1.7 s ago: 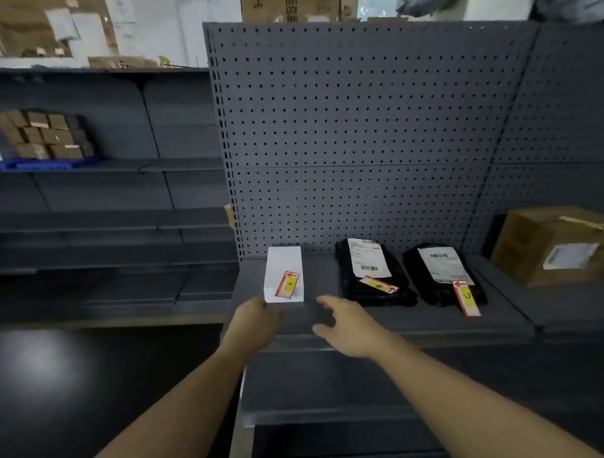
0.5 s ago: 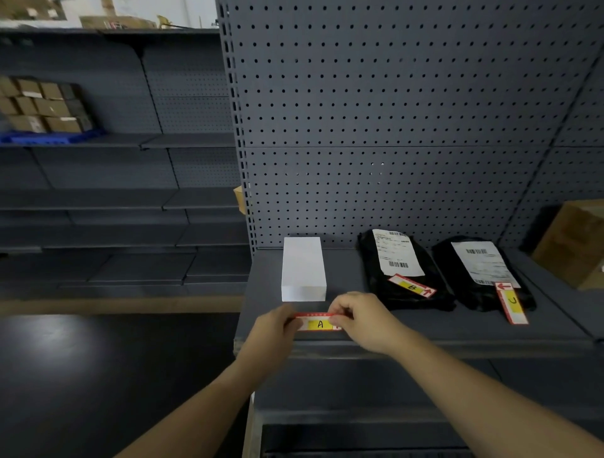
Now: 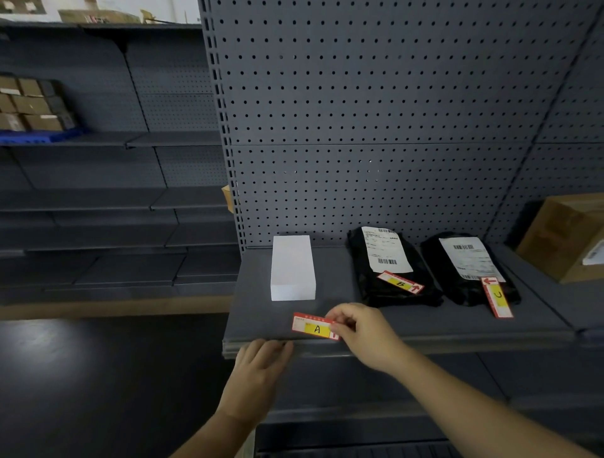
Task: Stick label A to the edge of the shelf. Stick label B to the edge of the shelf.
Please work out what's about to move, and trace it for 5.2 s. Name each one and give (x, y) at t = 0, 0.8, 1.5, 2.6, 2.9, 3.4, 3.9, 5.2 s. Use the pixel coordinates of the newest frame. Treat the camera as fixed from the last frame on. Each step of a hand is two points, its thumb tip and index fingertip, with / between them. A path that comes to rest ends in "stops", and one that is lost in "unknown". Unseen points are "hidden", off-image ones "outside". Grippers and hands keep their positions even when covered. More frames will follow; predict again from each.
red and yellow label A: (316, 327) (296, 348) (304, 348) (299, 349) stops
red and yellow label B: (400, 282) (400, 282) (400, 282) (396, 279) (398, 283) (432, 332) (415, 341) (395, 347)
left hand: (278, 385)/(290, 347) (275, 379)/(288, 355) (295, 368)/(299, 352) (402, 364)/(411, 340) (402, 367)/(413, 342) (402, 375)/(411, 350) (406, 372)/(411, 350) (479, 361)/(478, 351)
right hand: (333, 326)/(325, 322) (317, 341)/(315, 349) (337, 331)/(331, 326) (411, 286)/(416, 287) (422, 282)/(417, 284) (453, 326)/(451, 326) (439, 331)/(435, 333) (505, 304)/(493, 295)

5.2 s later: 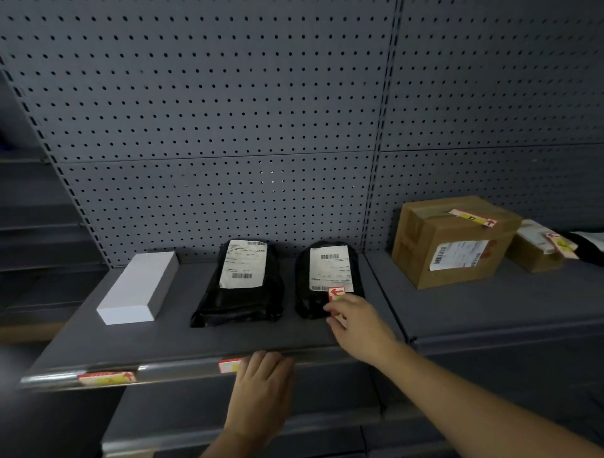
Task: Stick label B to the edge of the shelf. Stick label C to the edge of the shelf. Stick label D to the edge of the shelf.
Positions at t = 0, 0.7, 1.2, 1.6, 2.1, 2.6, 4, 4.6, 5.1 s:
red and yellow label C: (337, 298) (339, 308) (344, 312) (361, 310) (356, 330) (354, 350) stops
left hand: (290, 379)/(293, 368) (343, 369)/(347, 347) (342, 359)/(349, 346) (341, 369)/(350, 353) (337, 393)/(349, 364) (339, 399)/(352, 363) (461, 346)/(456, 333) (462, 347)/(471, 331) (483, 342)/(476, 332)
right hand: (329, 317)/(324, 307) (338, 306)/(326, 277) (344, 299)/(334, 283) (362, 295)/(362, 290) (367, 321)/(367, 319) (366, 340)/(360, 341) (496, 251)/(494, 251) (488, 215)/(486, 217) (488, 214)/(488, 218)

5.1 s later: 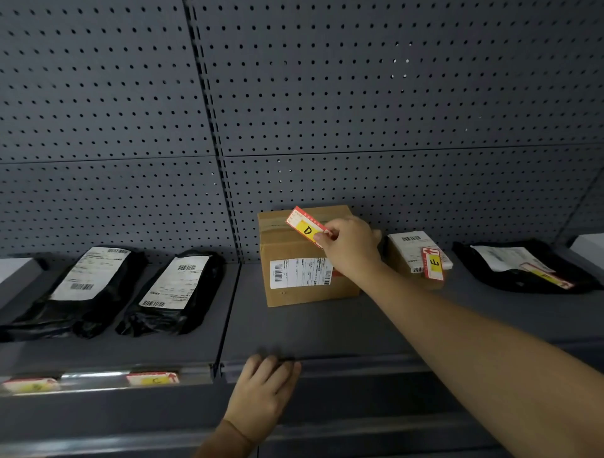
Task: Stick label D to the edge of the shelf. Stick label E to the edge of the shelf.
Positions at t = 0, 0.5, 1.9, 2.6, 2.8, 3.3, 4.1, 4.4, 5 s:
red and yellow label D: (309, 228) (316, 322) (315, 370) (310, 370) stops
red and yellow label E: (432, 263) (432, 263) (432, 263) (432, 263) (432, 263) (431, 264) (430, 268) (456, 287) (464, 350)
left hand: (288, 375)/(295, 361) (286, 382)/(295, 371) (286, 393)/(299, 374) (349, 379)/(346, 367) (413, 378)/(411, 358) (424, 370)/(434, 352) (445, 365)/(453, 351) (448, 367)/(453, 357) (450, 381)/(454, 362)
right hand: (319, 230)/(323, 234) (335, 328)/(329, 319) (331, 363)/(324, 360) (407, 332)/(401, 321) (447, 302)/(446, 295) (443, 256)/(438, 238) (433, 262)/(426, 249) (466, 274)/(461, 274) (475, 339)/(474, 340)

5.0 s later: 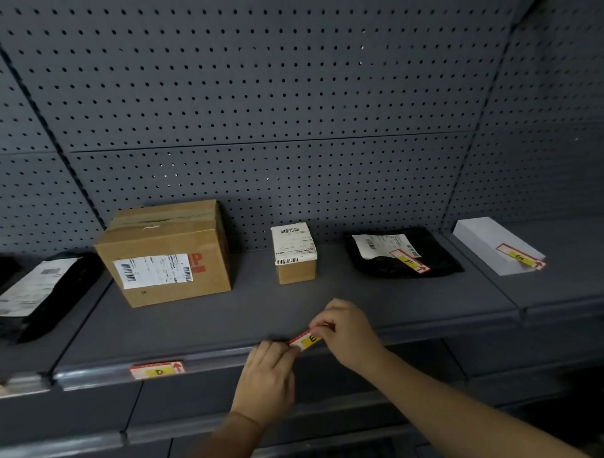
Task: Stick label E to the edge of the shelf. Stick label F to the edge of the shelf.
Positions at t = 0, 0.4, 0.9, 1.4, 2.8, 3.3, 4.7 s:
red and yellow label E: (307, 339) (309, 345) (308, 349) (308, 348) (288, 355) stops
red and yellow label F: (410, 261) (410, 261) (410, 261) (410, 261) (408, 259) (439, 292) (442, 331)
left hand: (287, 370)/(297, 351) (286, 376)/(296, 353) (285, 377)/(295, 354) (293, 368)/(297, 352) (425, 335)/(430, 324) (426, 343)/(430, 331) (427, 346)/(431, 332)
right hand: (313, 328)/(311, 328) (318, 337)/(315, 339) (320, 342)/(314, 343) (353, 317)/(352, 313) (415, 269)/(422, 261) (457, 286)/(453, 284) (461, 322)/(452, 324)

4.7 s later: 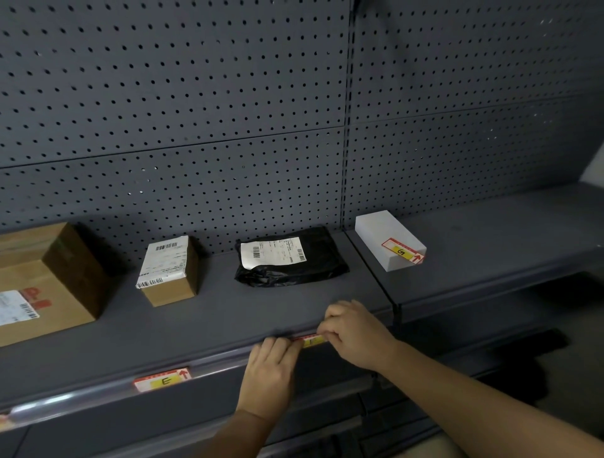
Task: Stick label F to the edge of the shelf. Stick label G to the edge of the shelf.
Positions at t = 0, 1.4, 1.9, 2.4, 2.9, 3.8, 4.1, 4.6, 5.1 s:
red and yellow label G: (403, 251) (404, 249) (403, 279) (405, 283) (411, 271) (435, 306) stops
left hand: (290, 360)/(299, 343) (416, 311)/(416, 296) (415, 307)/(419, 300) (416, 312)/(422, 301) (416, 315)/(423, 304) (414, 319)/(424, 307) (419, 318)/(425, 307) (425, 311)/(427, 309) (416, 321)/(423, 307)
right hand: (323, 330)/(317, 333) (411, 253)/(417, 244) (411, 254)/(411, 247) (416, 279)/(413, 267) (429, 268)/(431, 264) (451, 301)/(447, 300) (454, 299)/(449, 300) (457, 300)/(453, 299) (456, 297)/(456, 300)

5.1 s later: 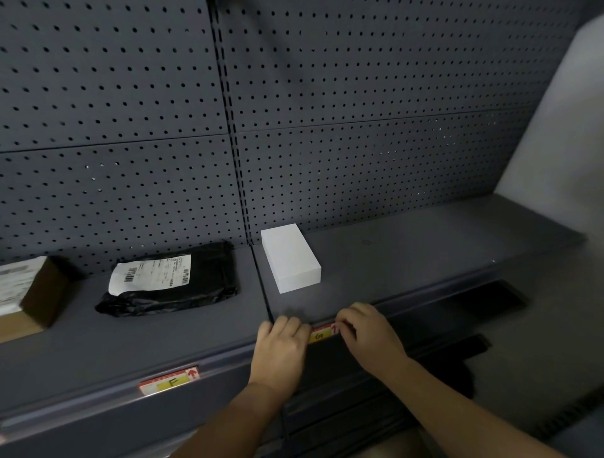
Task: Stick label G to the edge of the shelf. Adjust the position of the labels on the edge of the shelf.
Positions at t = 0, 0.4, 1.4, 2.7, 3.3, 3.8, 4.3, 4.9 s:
red and yellow label E: outside outside outside outside (6, 432) (20, 425) stops
left hand: (298, 350)/(306, 334) (300, 350)/(306, 336) (141, 390)/(144, 387) (138, 398)/(142, 391) outside outside outside outside
right hand: (339, 324)/(339, 327) (339, 323)/(338, 327) (184, 377)/(185, 376) (185, 376)/(183, 377) (28, 424)/(29, 423) outside outside outside

